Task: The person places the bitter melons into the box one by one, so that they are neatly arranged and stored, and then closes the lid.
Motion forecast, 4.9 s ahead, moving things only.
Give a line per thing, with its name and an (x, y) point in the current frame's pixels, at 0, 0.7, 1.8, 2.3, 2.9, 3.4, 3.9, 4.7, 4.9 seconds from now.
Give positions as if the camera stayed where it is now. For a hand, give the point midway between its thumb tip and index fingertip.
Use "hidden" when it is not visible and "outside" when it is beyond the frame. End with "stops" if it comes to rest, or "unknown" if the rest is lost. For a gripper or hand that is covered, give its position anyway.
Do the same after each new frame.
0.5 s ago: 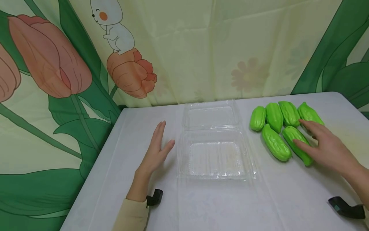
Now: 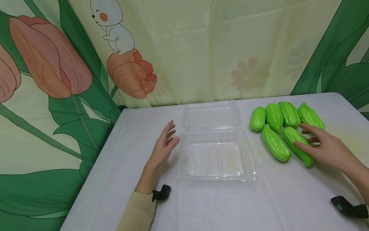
green bitter melon: (298, 146) (301, 144) (249, 133) (220, 141) (205, 151) (196, 156) stops
left hand: (177, 129) (183, 132) (187, 136) stops
right hand: (300, 133) (305, 132) (251, 122) (221, 132) (207, 142) (199, 149) (197, 150) (205, 141) (209, 136)

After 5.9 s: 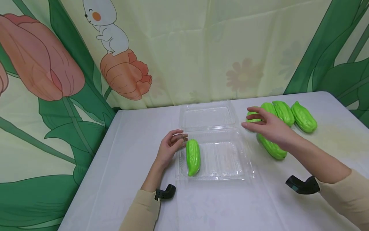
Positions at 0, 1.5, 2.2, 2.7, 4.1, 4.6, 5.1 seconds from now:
green bitter melon: (273, 146) (273, 146) (270, 143) (270, 137) (227, 135) (217, 140) (211, 148)
right hand: (248, 116) (275, 133) (274, 136) (275, 131) (228, 129) (218, 136) (212, 143)

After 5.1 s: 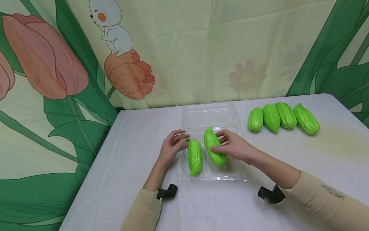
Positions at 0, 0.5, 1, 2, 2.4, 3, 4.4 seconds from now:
green bitter melon: (214, 148) (211, 155) stops
right hand: (215, 143) (213, 151) (212, 153) (220, 134) (233, 122) (256, 107) (309, 99)

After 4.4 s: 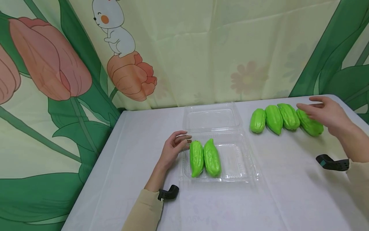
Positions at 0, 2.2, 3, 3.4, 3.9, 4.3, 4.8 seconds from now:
green bitter melon: (310, 123) (310, 121) (316, 120) (314, 118) (302, 117) (294, 117) (284, 119)
right hand: (312, 100) (316, 113) (324, 112) (322, 109) (308, 107) (299, 107) (287, 111)

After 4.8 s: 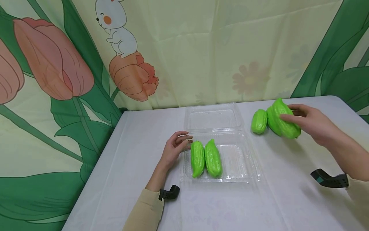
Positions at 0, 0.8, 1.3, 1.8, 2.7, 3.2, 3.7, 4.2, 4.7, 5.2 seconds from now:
green bitter melon: (286, 119) (270, 127) (259, 130) (248, 135) (235, 145) (228, 153) (228, 157) stops
right hand: (289, 111) (273, 119) (260, 122) (247, 127) (234, 137) (229, 145) (228, 149) (230, 149) (233, 146) (238, 139)

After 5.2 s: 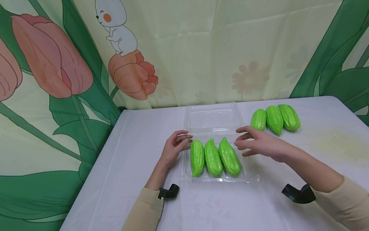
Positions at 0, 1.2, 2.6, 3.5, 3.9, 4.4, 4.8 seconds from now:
right hand: (238, 138) (233, 146) (244, 133) (268, 114) (278, 111) (292, 105) (299, 103)

